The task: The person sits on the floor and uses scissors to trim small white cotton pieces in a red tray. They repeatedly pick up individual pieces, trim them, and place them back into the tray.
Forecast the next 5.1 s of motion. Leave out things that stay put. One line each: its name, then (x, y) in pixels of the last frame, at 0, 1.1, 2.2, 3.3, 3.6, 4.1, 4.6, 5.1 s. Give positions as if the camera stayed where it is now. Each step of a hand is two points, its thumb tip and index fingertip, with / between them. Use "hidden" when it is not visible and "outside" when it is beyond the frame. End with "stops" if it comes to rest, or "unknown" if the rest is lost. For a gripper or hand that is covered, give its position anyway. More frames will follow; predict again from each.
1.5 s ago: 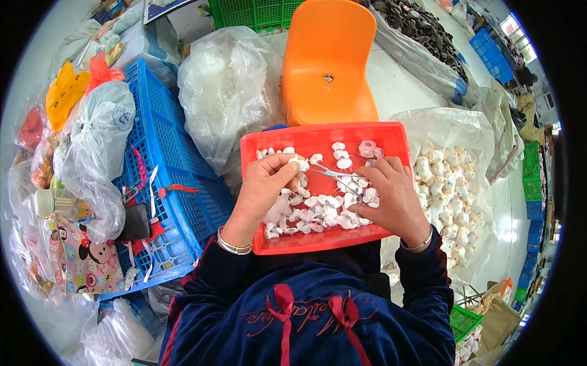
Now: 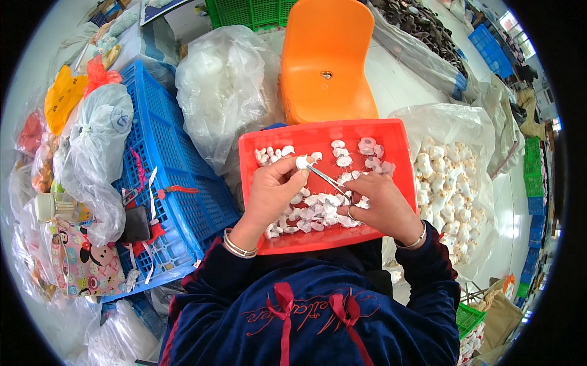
metal scissors: (332, 184) (336, 187) (351, 160) (322, 194) (321, 193) (373, 164) (359, 169) (351, 186)
small white cotton piece: (302, 162) (308, 168) (328, 184) (298, 160) (301, 159) (288, 170) hidden hidden
left hand: (304, 172)/(311, 165) (305, 172)/(309, 166) (323, 189)/(322, 185) (300, 166)/(302, 160) (301, 168)/(304, 162) (289, 174)/(290, 165) (302, 200)/(301, 195) (311, 202)/(314, 197)
right hand: (345, 212)/(346, 190) (351, 212)/(353, 193) (336, 186)/(341, 177) (335, 226)/(342, 214) (325, 227)/(334, 218) (381, 198)/(388, 185) (372, 200)/(377, 188) (370, 212)/(371, 199)

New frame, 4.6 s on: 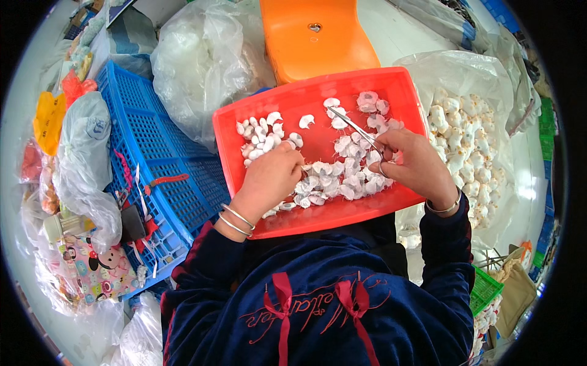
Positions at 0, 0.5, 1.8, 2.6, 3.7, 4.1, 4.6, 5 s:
metal scissors: (358, 131) (350, 151) (321, 187) (313, 177) (336, 158) (335, 151) (360, 183) (374, 182)
small white cotton piece: (305, 168) (315, 168) (284, 155) (278, 155) (315, 136) (313, 126) (352, 156) (376, 148)
left hand: (298, 171)/(297, 166) (305, 174)/(309, 167) (271, 148)/(278, 152) (266, 148)/(273, 149) (306, 127)/(314, 138) (308, 117)/(315, 124) (350, 142)/(351, 148) (379, 131)/(379, 136)
right hand: (377, 167)/(383, 152) (375, 181)/(376, 165) (348, 213)/(350, 190) (331, 210)/(340, 194) (351, 188)/(356, 173) (350, 178)/(359, 168) (360, 217)/(370, 210) (370, 217)/(378, 207)

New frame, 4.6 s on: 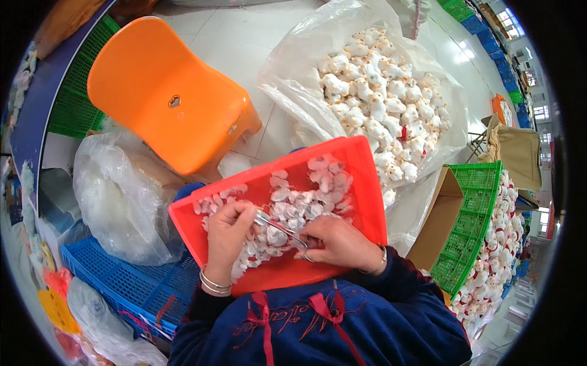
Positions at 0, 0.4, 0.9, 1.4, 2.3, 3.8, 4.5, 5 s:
metal scissors: (283, 230) (289, 229) (301, 225) (339, 208) (369, 175) (314, 224) (310, 218) (310, 214)
red plastic tray: (283, 218) (283, 218) (283, 218) (283, 218) (290, 203) (308, 204) stops
small white cotton piece: (260, 217) (265, 214) (281, 210) (338, 199) (356, 151) (295, 220) (289, 212) (283, 201)
left hand: (251, 207)/(255, 210) (256, 201)/(260, 203) (271, 198)/(274, 200) (331, 186)/(332, 185) (205, 215)/(208, 220) (285, 219)/(285, 209) (282, 212)/(283, 208) (284, 208)/(280, 195)
right hand: (299, 257)/(307, 242) (305, 255)/(310, 237) (320, 249)/(324, 234) (341, 240)/(349, 223) (362, 207)/(371, 189) (327, 250)/(333, 236) (318, 256)/(325, 229) (318, 249)/(321, 229)

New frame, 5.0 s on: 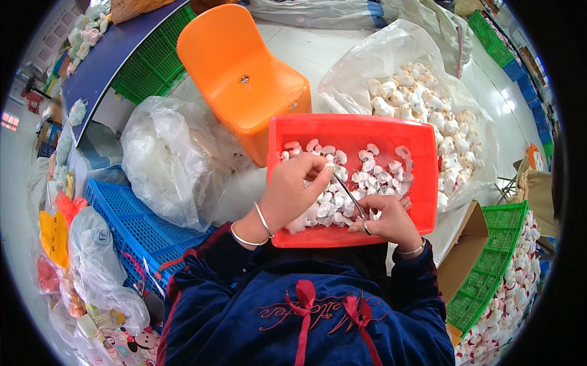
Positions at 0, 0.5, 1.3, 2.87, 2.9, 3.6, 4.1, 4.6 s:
metal scissors: (349, 195) (361, 218) (367, 199) (374, 183) (375, 181) (370, 163) stops
small white cotton piece: (330, 167) (342, 201) (322, 170) (327, 176) (330, 177) (345, 186) (342, 191) (343, 194)
left hand: (329, 174)/(328, 162) (339, 202)/(340, 203) (321, 177)/(316, 177) (326, 172)/(324, 179) (328, 173)/(325, 180) (339, 194)/(345, 183) (342, 200)/(343, 191) (337, 203)/(339, 194)
right hand: (351, 231)/(357, 213) (365, 246)/(368, 227) (376, 229)/(384, 215) (363, 214)/(370, 191) (360, 209)/(369, 185) (349, 191)/(349, 185) (350, 192)/(351, 188) (348, 197)/(350, 194)

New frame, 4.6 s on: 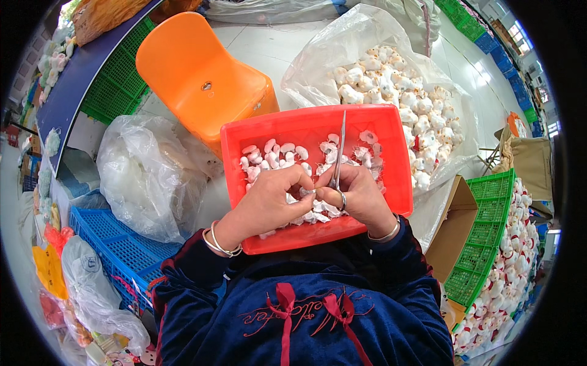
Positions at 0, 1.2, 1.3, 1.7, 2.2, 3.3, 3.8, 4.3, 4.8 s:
metal scissors: (340, 157) (318, 160) (313, 162) (308, 170) (330, 182) (308, 187) (311, 189) stops
small white cotton piece: (312, 191) (290, 188) (301, 179) (300, 199) (304, 200) (279, 166) (280, 161) (284, 161) (287, 165)
left hand: (307, 201)/(307, 192) (280, 188)/(281, 180) (288, 182)/(289, 174) (292, 192)/(288, 189) (295, 202)/(295, 195) (278, 165)/(282, 166) (271, 159)/(278, 164) (279, 163)/(284, 168) (281, 165)/(285, 165)
right hand: (317, 193)/(319, 190) (312, 194)/(314, 189) (312, 195)/(315, 188) (310, 204)/(314, 193) (311, 203)/(313, 195) (321, 218)/(323, 197) (322, 222)/(327, 204) (323, 223)/(329, 207) (319, 226)/(325, 208)

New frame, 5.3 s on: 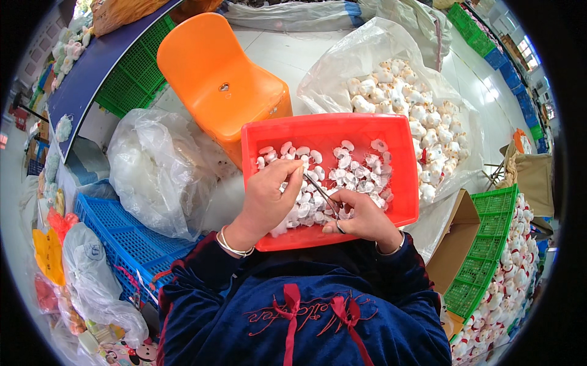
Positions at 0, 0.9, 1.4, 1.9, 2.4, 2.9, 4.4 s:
metal scissors: (322, 192) (355, 207) (344, 205) (346, 207) (347, 212) (344, 218) (362, 211)
small white cotton piece: hidden hidden (316, 187) (323, 192) (324, 197) (313, 202) (318, 186)
left hand: (298, 170)/(300, 164) (299, 195)/(306, 180) (315, 200)/(327, 190) (324, 197)/(326, 194) (321, 201)/(319, 199) (308, 205)/(306, 202) (314, 186)/(318, 182)
right hand: (323, 230)/(332, 210) (361, 237)/(363, 224) (356, 233)/(359, 219) (358, 233)/(360, 217) (360, 236)/(362, 219) (361, 243)/(363, 227) (379, 236)/(385, 225)

